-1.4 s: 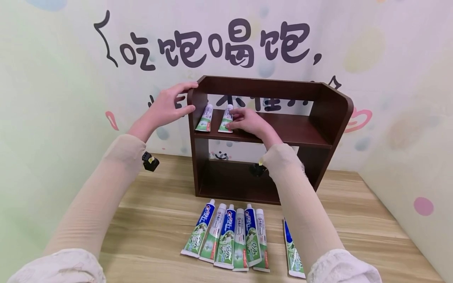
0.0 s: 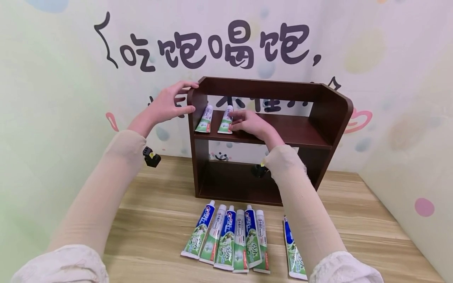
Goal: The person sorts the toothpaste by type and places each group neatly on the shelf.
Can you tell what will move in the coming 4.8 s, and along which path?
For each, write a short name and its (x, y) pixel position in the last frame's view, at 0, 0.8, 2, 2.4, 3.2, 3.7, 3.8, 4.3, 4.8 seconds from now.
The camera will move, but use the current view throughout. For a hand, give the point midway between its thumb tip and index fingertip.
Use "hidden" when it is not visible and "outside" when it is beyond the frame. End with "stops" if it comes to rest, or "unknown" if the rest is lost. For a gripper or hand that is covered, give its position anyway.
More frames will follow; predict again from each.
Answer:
right hand: (228, 120) (228, 118) (242, 102) (249, 116) (259, 161) (262, 185) (261, 188) (261, 204) (258, 215)

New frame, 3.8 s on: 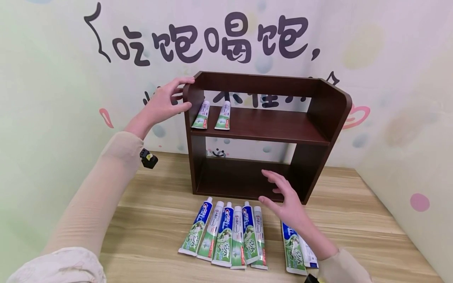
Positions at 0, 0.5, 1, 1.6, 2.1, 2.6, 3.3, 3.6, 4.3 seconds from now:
right hand: (259, 185) (259, 201) (256, 212) (255, 223) (255, 225) (260, 222) stops

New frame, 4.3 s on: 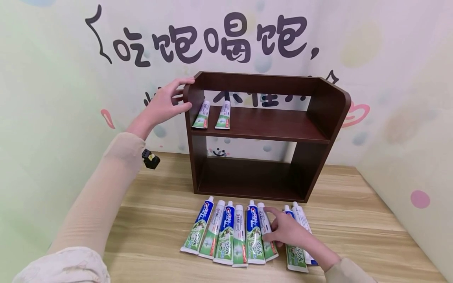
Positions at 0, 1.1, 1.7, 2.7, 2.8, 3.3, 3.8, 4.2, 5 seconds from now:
white and green toothpaste tube: (266, 231) (267, 228) (266, 216) (265, 188) (264, 184) (265, 164) (264, 139) (261, 117) (257, 88)
right hand: (262, 223) (264, 218) (263, 206) (264, 177) (264, 174) (266, 155) (265, 130) (262, 110) (258, 82)

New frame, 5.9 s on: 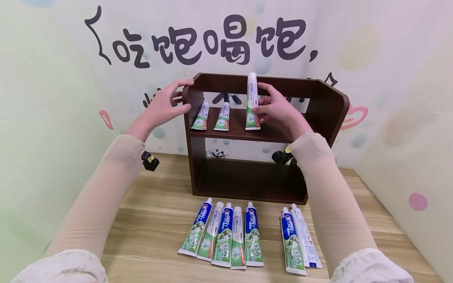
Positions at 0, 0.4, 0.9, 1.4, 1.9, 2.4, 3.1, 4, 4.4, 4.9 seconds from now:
white and green toothpaste tube: (253, 103) (253, 107) (252, 112) (251, 115) (251, 118) stops
right hand: (254, 97) (255, 99) (252, 105) (251, 111) (250, 114) (249, 116) (249, 117) (249, 117) (249, 117) (250, 108)

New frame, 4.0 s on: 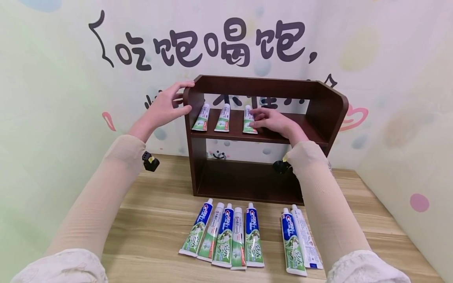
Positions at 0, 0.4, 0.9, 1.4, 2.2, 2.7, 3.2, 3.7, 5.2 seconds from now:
right hand: (249, 118) (249, 118) (250, 109) (248, 99) (241, 106) (240, 117) (240, 129) (239, 143) (237, 189)

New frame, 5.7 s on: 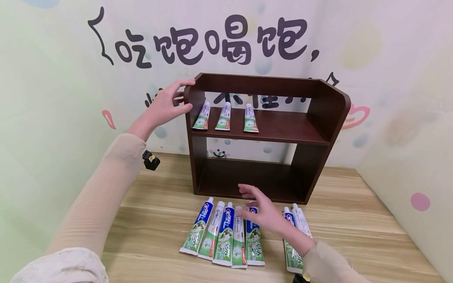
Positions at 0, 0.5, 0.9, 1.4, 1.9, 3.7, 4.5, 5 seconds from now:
white and green toothpaste tube: (239, 237) (239, 237) (239, 237) (239, 237) (239, 237) (239, 234) (238, 229) (238, 227)
blue and green Crest toothpaste tube: (253, 235) (253, 235) (253, 235) (256, 235) (263, 234) stops
right hand: (237, 198) (235, 210) (234, 216) (236, 224) (238, 229) (239, 229) stops

